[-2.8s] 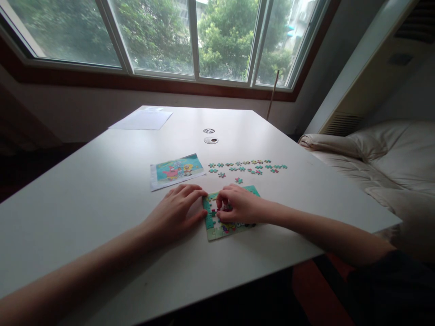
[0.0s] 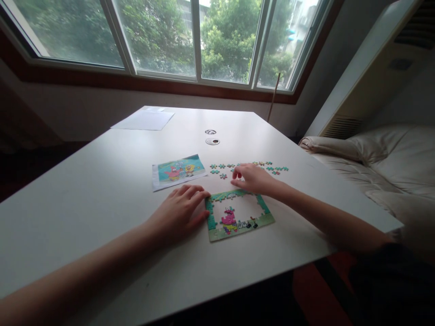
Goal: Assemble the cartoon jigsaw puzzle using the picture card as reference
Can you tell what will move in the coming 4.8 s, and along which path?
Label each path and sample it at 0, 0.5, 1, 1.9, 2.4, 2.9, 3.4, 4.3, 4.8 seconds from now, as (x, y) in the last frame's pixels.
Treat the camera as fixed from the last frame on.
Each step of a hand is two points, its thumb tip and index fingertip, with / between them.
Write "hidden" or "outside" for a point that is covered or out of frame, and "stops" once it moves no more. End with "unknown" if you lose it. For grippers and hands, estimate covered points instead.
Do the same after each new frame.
pink and teal jigsaw piece: (241, 191) (250, 181) stops
teal patterned jigsaw piece: (223, 176) (222, 177) (224, 183) (231, 200) (232, 201) (233, 201) (233, 202) (240, 205) (241, 206)
right hand: (232, 181)/(235, 180) (220, 182)/(221, 176) (226, 186)/(227, 183) (235, 201)/(231, 200) (235, 203)/(235, 199) (235, 204)/(236, 200) (236, 205)/(236, 199) (243, 198)/(242, 199) (242, 206)/(245, 203)

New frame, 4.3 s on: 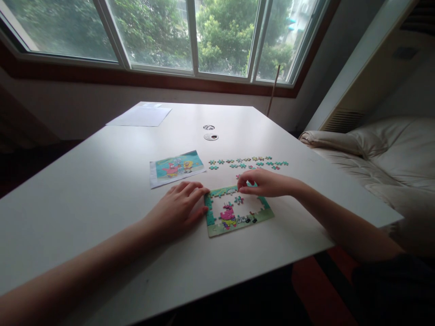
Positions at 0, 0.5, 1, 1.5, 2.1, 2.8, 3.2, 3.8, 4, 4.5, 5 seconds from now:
teal patterned jigsaw piece: (239, 200) (240, 202) (241, 202) (242, 204) (237, 212) stops
light teal jigsaw piece: (239, 160) (239, 160) (239, 160) (239, 160) (239, 160) (239, 160) (239, 160) (239, 160) (239, 160) (231, 182) (230, 194)
right hand: (242, 193)/(241, 195) (241, 201)/(244, 199) (243, 207)/(245, 201) (246, 209)/(245, 203) (240, 213)/(237, 211) (254, 187)/(254, 188) (268, 165)/(267, 165) (242, 162)/(241, 158) (240, 164)/(241, 160) (236, 186)/(236, 181) (232, 197)/(232, 194)

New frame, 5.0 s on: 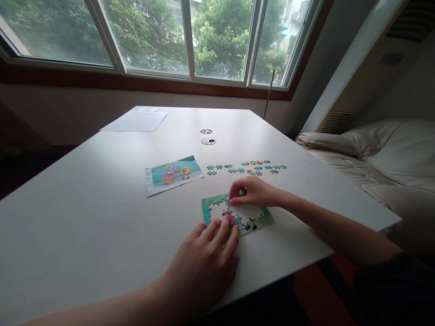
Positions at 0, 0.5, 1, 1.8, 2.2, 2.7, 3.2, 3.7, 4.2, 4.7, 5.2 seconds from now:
green and yellow jigsaw piece: (266, 162) (266, 162) (266, 162) (266, 162) (266, 162) (266, 162) (266, 162) (266, 162) (267, 160) (267, 160) (243, 216)
left hand: (232, 253)/(238, 229) (237, 252)/(238, 225) (235, 242)/(235, 219) (233, 237)/(238, 228) stops
right hand: (231, 203)/(231, 201) (232, 205)/(232, 202) (234, 198)/(233, 198) (241, 182)/(239, 183) (273, 158)/(271, 159) (268, 163)/(267, 162) (270, 158)/(269, 160) (269, 162)/(262, 160) (267, 163)/(266, 161) (266, 161)/(269, 159) (245, 221)/(241, 217)

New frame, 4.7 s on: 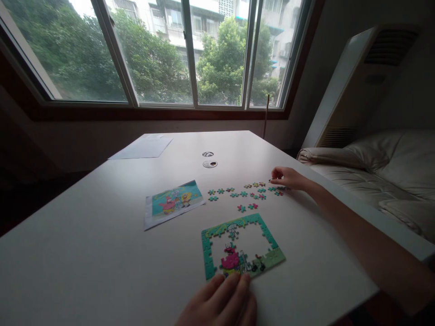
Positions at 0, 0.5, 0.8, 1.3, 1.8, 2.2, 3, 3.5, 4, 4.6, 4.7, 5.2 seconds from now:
green and yellow jigsaw piece: (271, 181) (248, 253) (245, 254) (244, 253) (251, 257) (263, 247) stops
right hand: (270, 182)/(273, 179) (251, 258)/(246, 253) (249, 259)/(244, 252) (248, 258)/(244, 253) (254, 261)/(251, 255) (266, 253)/(262, 247) (261, 257)/(260, 247) (258, 234)/(257, 230) (285, 184)/(285, 184) (282, 194)/(282, 191) (281, 197)/(281, 193) (279, 203)/(281, 199)

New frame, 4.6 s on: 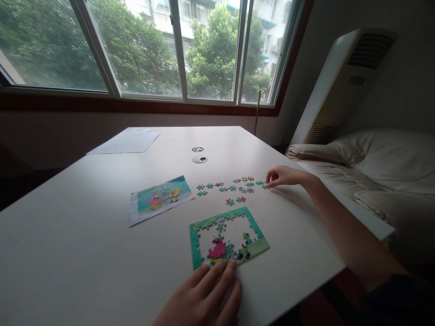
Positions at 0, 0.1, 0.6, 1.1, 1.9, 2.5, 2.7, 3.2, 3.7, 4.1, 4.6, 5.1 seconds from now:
teal and orange jigsaw piece: (266, 187) (265, 186) (262, 191) (243, 207) (231, 241) (231, 242) (231, 242) (235, 245) (235, 245) (236, 244) (231, 241) (230, 244)
left hand: (232, 299)/(239, 284) (232, 300)/(240, 283) (232, 301)/(240, 285) (234, 303)/(241, 284) (235, 305)/(241, 287) (235, 308)/(241, 288) (235, 307)/(241, 287) (236, 309)/(242, 287) (234, 309)/(243, 286) (236, 312)/(243, 286) (232, 316)/(244, 296) (240, 319)/(242, 290)
right hand: (268, 188)/(269, 185) (268, 191)/(267, 187) (265, 196)/(267, 192) (248, 207)/(242, 205) (236, 241)/(230, 245) (236, 246)/(232, 243) (236, 244)/(233, 242) (239, 254)/(235, 243) (239, 255)/(236, 240) (240, 254)/(240, 240) (233, 244)/(229, 237) (234, 248)/(230, 244)

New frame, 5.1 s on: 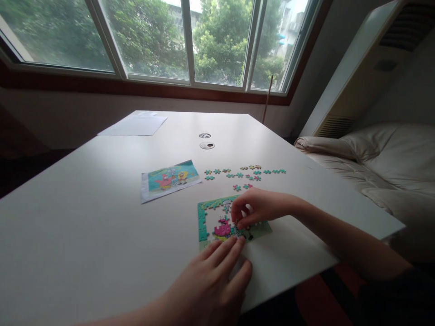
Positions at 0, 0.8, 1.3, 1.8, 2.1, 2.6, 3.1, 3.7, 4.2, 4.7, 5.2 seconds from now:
teal and orange jigsaw piece: (237, 225) (240, 224) (248, 237) (240, 214) stops
left hand: (244, 289)/(246, 266) (241, 292)/(249, 267) (242, 289)/(249, 266) (240, 293)/(249, 269) (240, 294)/(249, 268) (242, 293)/(250, 266) (243, 295)/(248, 271) (245, 298)/(250, 267) stops
right hand: (240, 229)/(236, 225) (242, 224)/(237, 223) (254, 241)/(249, 235) (245, 213)/(241, 211) (243, 210)/(238, 210) (243, 201)/(240, 202) (246, 196)/(242, 197) (246, 197)/(241, 198) (245, 198)/(241, 198) (240, 215)/(241, 213) (239, 213)/(241, 212)

